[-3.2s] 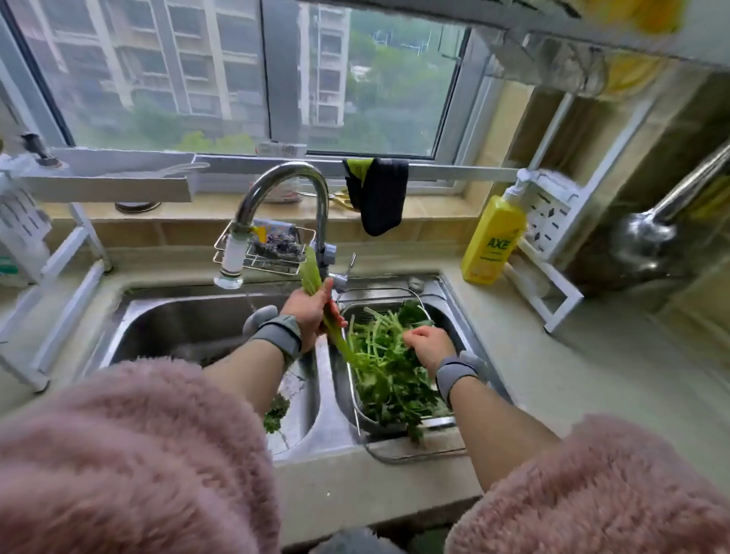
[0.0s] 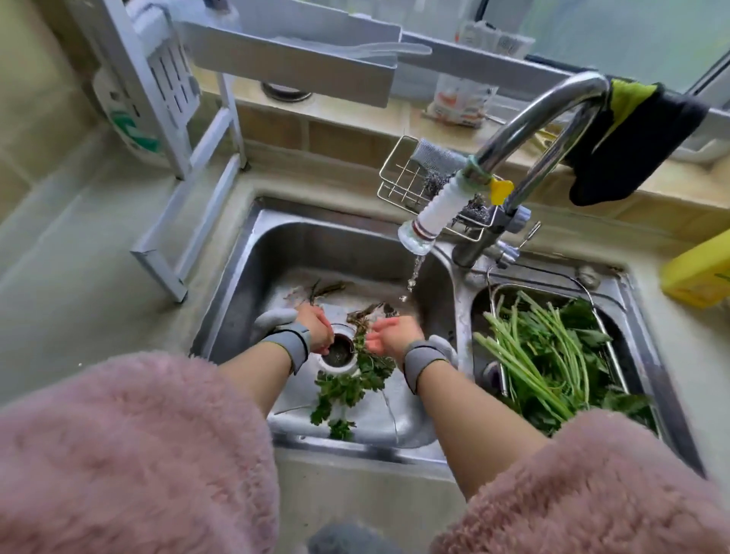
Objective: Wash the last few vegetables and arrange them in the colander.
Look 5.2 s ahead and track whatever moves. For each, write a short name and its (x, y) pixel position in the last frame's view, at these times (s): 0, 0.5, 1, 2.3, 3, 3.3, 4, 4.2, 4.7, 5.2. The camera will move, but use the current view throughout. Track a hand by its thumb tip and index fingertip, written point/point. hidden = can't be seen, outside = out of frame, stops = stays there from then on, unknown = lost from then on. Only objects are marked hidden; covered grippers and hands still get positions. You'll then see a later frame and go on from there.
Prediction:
small bunch of leafy celery sprigs: (351, 379) (351, 379) (348, 387) (375, 324) (392, 306) (391, 306) (397, 297) (397, 295) (396, 277) (395, 294)
left hand: (324, 338)/(330, 333) (314, 335)/(315, 333) (309, 335)/(309, 338) (356, 295)/(362, 308) (375, 301)/(397, 297) (380, 317)/(402, 313) (354, 324)/(342, 322) (384, 322)/(398, 298) (367, 234)/(370, 255) (399, 268)/(406, 283)

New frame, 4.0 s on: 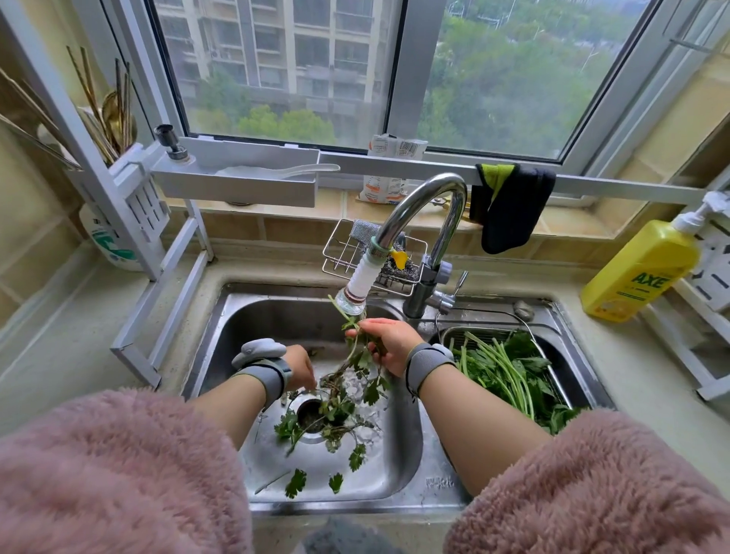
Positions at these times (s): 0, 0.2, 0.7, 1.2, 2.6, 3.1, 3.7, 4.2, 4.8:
small bunch of leafy celery sprigs: (356, 354) (356, 352) (354, 336) (356, 352) (297, 327) (285, 398) (286, 403) (336, 374) (335, 372)
left hand: (316, 384)/(306, 385) (338, 377)/(349, 355) (315, 304)/(319, 321) (347, 328)/(354, 340) (276, 273)/(290, 285) (295, 351)/(305, 361) (292, 363)/(304, 371) (351, 339)/(357, 352) (347, 340)/(355, 350)
right hand: (360, 326)/(356, 325) (361, 328)/(357, 328) (375, 348)/(370, 344) (367, 342)/(361, 340) (336, 357)/(337, 370) unknown

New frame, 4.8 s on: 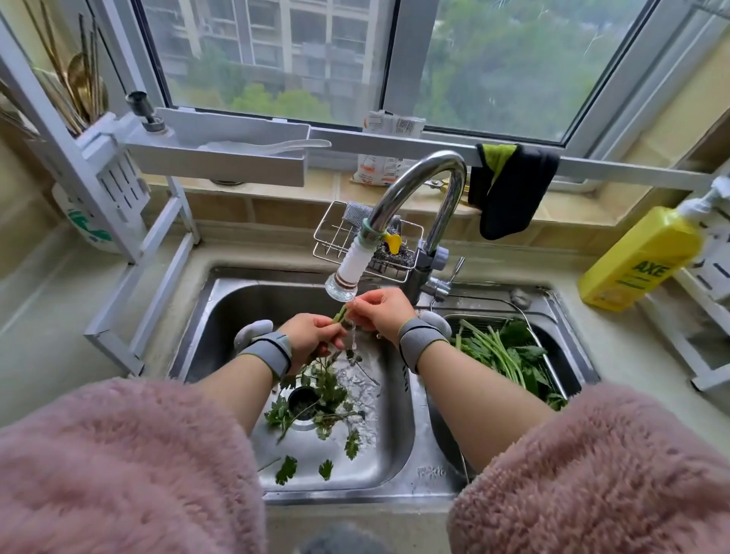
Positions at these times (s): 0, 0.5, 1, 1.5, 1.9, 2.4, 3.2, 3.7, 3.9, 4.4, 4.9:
small bunch of leafy celery sprigs: (325, 360) (291, 370) (249, 384) (251, 379) (338, 355) (333, 357) (330, 353) (330, 353) (332, 351) (333, 351) (343, 338)
left hand: (339, 328)/(346, 338) (308, 336)/(315, 347) (256, 350)/(262, 360) (253, 347)/(262, 358) (352, 334)/(353, 338) (348, 332)/(350, 336) (349, 323)/(350, 320) (341, 318)/(341, 322) (344, 322)/(342, 321) (352, 324)/(351, 307) (337, 292)/(337, 283)
right hand: (346, 303)/(345, 314) (347, 334)/(341, 348) (269, 439)/(266, 425) (299, 360)/(296, 364) (358, 305)/(353, 312) (353, 312)/(349, 305) (351, 297)/(345, 295) (349, 303)/(346, 309) (352, 290)/(354, 311) (349, 290)/(346, 301) (341, 298)/(336, 297)

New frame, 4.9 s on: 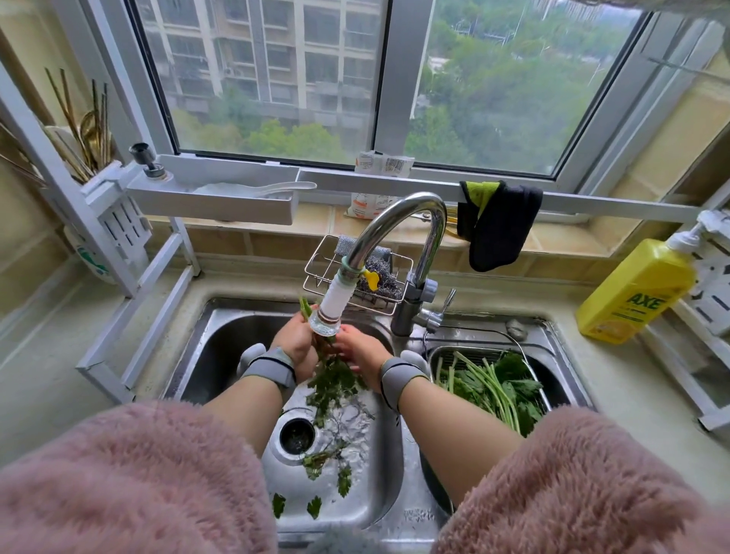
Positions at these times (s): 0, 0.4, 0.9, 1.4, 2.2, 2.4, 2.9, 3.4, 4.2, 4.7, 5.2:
small bunch of leafy celery sprigs: (330, 371) (333, 351) (323, 346) (325, 347) (327, 340) (327, 348) (340, 363) (343, 387) (332, 392) (327, 388) (389, 381)
left hand: (324, 325)/(327, 315) (296, 301)/(310, 313) (286, 290)/(300, 304) (282, 287)/(295, 300) (283, 299)/(299, 303) (295, 304)/(308, 308) (322, 324)/(321, 319) (334, 335)/(344, 339) (344, 346)/(349, 332) (310, 348)/(308, 350) (359, 384)/(356, 386)
right hand: (327, 332)/(324, 329) (325, 350)/(328, 354) (319, 339)/(326, 355) (322, 331)/(314, 351) (347, 357)/(338, 358) (344, 362)/(333, 340) (336, 354)/(350, 374) (359, 370)/(362, 340) (336, 352)/(329, 357) (328, 346)/(327, 359) (391, 337)/(396, 356)

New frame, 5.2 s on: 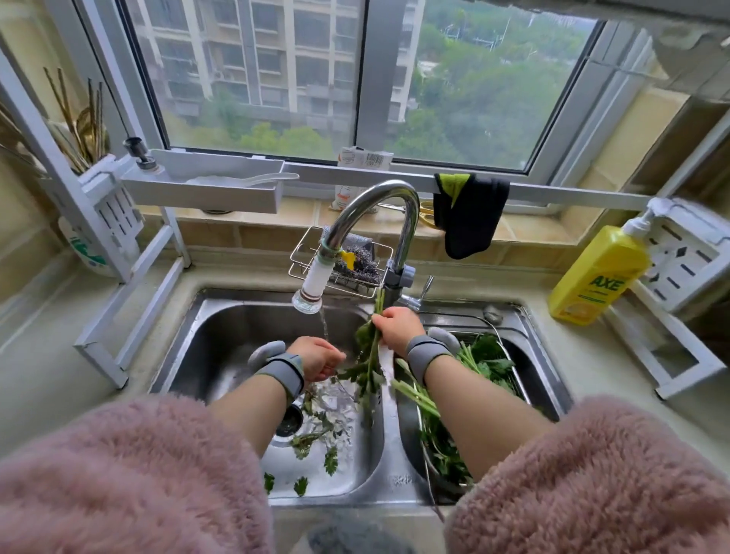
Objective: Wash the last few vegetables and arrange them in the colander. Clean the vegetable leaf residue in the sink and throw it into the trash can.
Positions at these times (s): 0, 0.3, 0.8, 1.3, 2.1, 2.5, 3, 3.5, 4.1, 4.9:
bunch of long celery stalks: (431, 407) (431, 407) (444, 398) stops
small bunch of leafy celery sprigs: (370, 356) (465, 359) (466, 367) stops
rectangular steel colander with greens: (470, 402) (470, 402) (470, 402) (470, 402) (470, 402) (470, 402) (473, 411) (457, 411) (376, 403) (346, 405)
left hand: (343, 361)/(340, 361) (393, 362)/(390, 362) (386, 381)/(388, 382) (408, 380)/(408, 382) (370, 386)/(369, 386) (390, 399)/(391, 400) (428, 441)/(412, 405) (390, 439)/(408, 405) (310, 452)/(324, 406) (293, 454)/(281, 409)
right hand: (372, 317)/(376, 334) (467, 322)/(470, 335) (405, 395)/(415, 368) (461, 383)/(455, 379) (408, 377)/(402, 377) (422, 361)/(415, 362) (517, 397)/(533, 402) (516, 381)/(523, 397) (476, 420)/(472, 415) (413, 431)/(412, 434)

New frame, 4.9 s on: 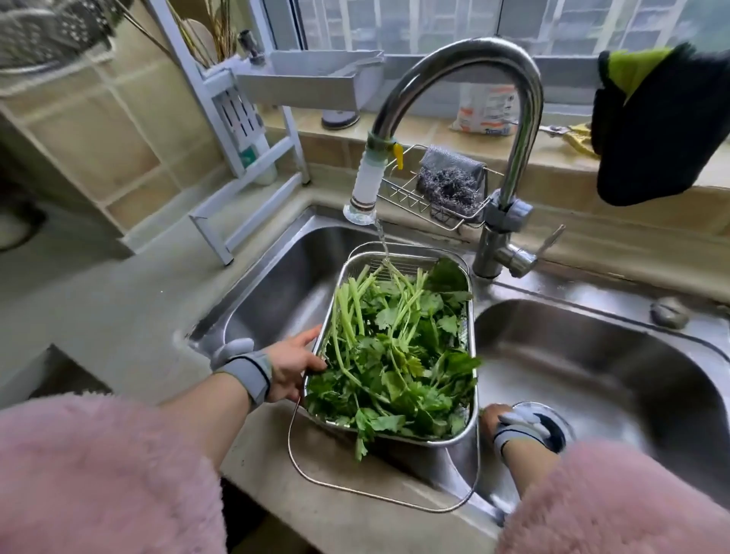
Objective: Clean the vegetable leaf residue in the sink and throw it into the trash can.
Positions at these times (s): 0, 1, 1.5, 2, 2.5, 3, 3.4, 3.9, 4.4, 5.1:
rectangular steel colander with greens: (395, 346) (529, 418) (602, 435) (569, 419) (558, 407) stops
curved chrome faucet spout with white nozzle: (416, 80) (416, 80) (416, 80) (416, 80) (416, 80) (416, 80) (419, 87) (443, 97) (426, 85) (413, 85)
chrome faucet lever: (549, 242) (549, 242) (549, 242) (549, 242) (549, 242) (540, 254) (543, 238) stops
left hand: (322, 366)/(329, 324) (418, 409)/(455, 370) (481, 424)/(503, 372) (480, 413)/(492, 373) (438, 350)/(436, 351) (378, 229)/(357, 174) (392, 205)/(372, 211) (418, 242)/(411, 230) (388, 206)/(388, 188) (385, 214)/(385, 199)
right hand: (483, 415)/(483, 419) (643, 393)/(660, 399) (714, 417)/outside (661, 404)/(680, 383) (594, 314)/(597, 279) (547, 247)/(555, 234) (503, 262)/(513, 255) (458, 305)/(466, 311) (449, 309)/(457, 318) (434, 304)/(442, 314)

